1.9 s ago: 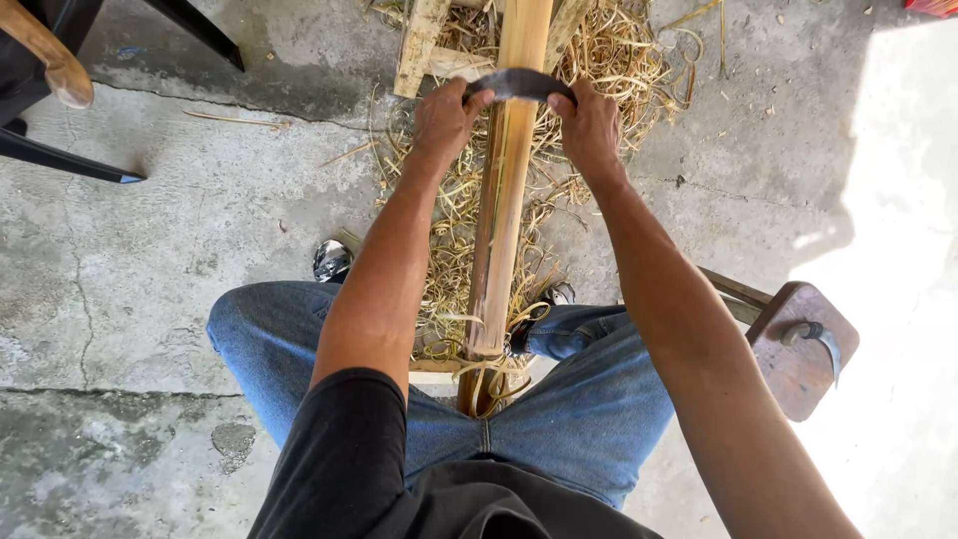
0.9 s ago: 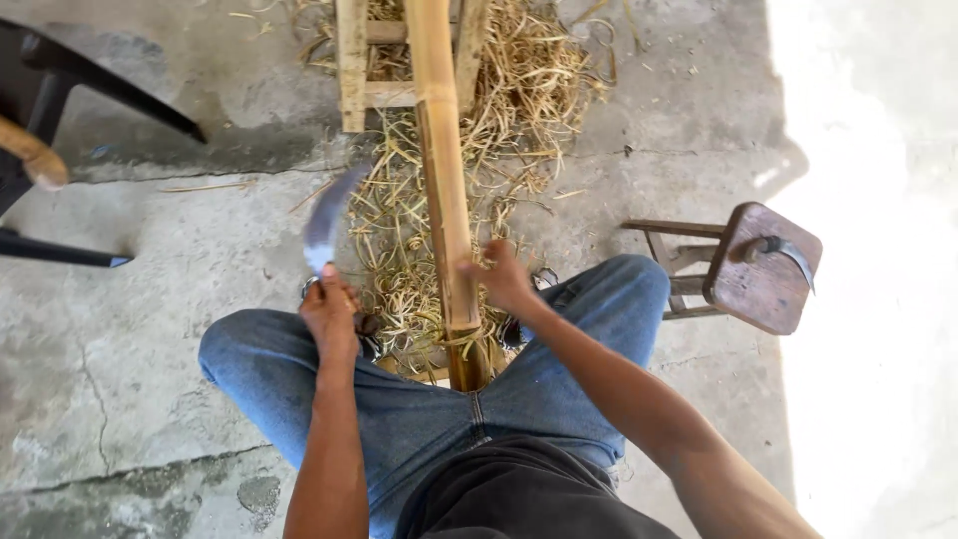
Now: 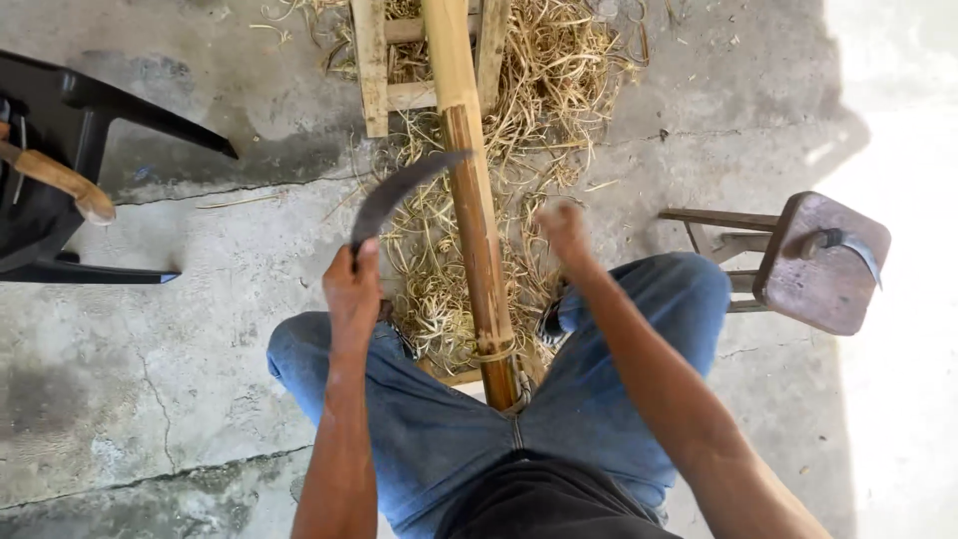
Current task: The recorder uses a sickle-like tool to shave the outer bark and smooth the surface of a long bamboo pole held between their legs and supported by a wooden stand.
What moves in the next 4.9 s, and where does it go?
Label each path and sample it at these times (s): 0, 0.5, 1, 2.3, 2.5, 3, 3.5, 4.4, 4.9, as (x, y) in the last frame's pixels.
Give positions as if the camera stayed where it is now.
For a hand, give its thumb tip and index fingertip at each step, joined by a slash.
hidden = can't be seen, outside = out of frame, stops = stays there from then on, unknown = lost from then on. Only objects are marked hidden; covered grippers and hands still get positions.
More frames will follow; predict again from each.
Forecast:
curved steel sickle: (383, 198) (468, 70) (480, 181) (471, 254) (479, 345) (451, 85) (475, 311) (455, 165) (466, 262)
left hand: (374, 243)/(375, 264) (451, 82)/(426, 102) (462, 191)/(435, 210) (453, 270)/(426, 287) (464, 349)/(431, 358) (429, 104)/(404, 128) (456, 327)/(429, 344) (435, 182)/(414, 200) (446, 272)/(421, 287)
right hand: (535, 214)/(545, 221) (486, 80)/(500, 88) (499, 187)/(509, 191) (509, 256)/(509, 247) (508, 351)/(515, 362) (475, 91)/(489, 96) (506, 314)/(515, 324) (486, 170)/(498, 175) (513, 269)/(518, 276)

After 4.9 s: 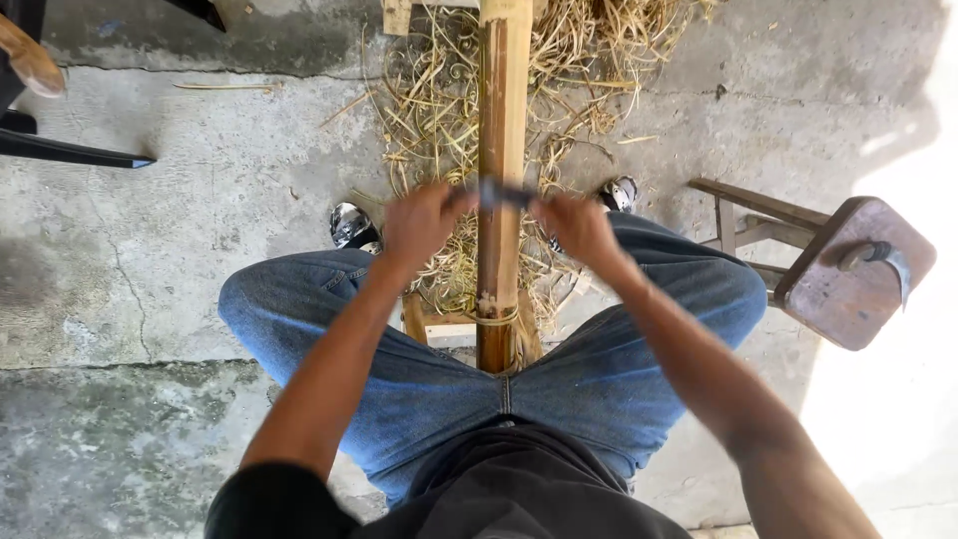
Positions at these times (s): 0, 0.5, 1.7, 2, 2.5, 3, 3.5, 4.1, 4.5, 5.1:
curved steel sickle: (497, 195) outside outside (508, 84) (497, 248) outside (518, 166) (516, 69) (519, 55) (510, 292)
left hand: (475, 204)/(445, 216) outside outside/(454, 19) (484, 105)/(462, 122) (474, 262)/(455, 268) outside (498, 187)/(470, 198) (491, 89)/(470, 102) (494, 72)/(473, 79) (477, 300)/(458, 304)
right hand: (547, 210)/(549, 217) outside outside (541, 88)/(558, 100) (535, 258)/(541, 263) outside (543, 180)/(563, 187) (558, 78)/(571, 87) (558, 67)/(575, 82) (565, 289)/(562, 304)

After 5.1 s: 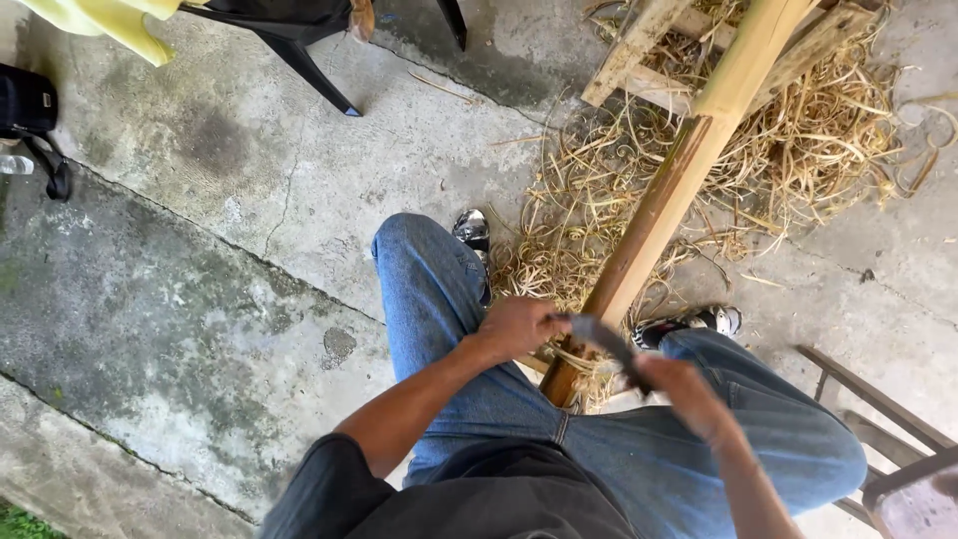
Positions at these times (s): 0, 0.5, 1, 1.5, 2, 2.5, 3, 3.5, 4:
curved steel sickle: (596, 332) (550, 163) (701, 159) (723, 121) (612, 313) (732, 105) (666, 181) (654, 215) (706, 128)
long bamboo pole: (672, 190) (663, 199) (724, 181) stops
left hand: (567, 322)/(543, 320) (519, 203)/(507, 234) (669, 154)/(642, 162) (704, 125)/(663, 127) (603, 309)/(569, 303) (707, 108)/(673, 114) (650, 183)/(615, 185) (636, 210)/(601, 215) (681, 125)/(644, 132)
right hand: (648, 354)/(634, 368) (578, 297)/(607, 285) (743, 187)/(758, 181) (736, 147)/(740, 164) (634, 329)/(637, 341) (751, 127)/(755, 136) (685, 207)/(693, 216) (680, 238)/(676, 254) (732, 143)/(732, 156)

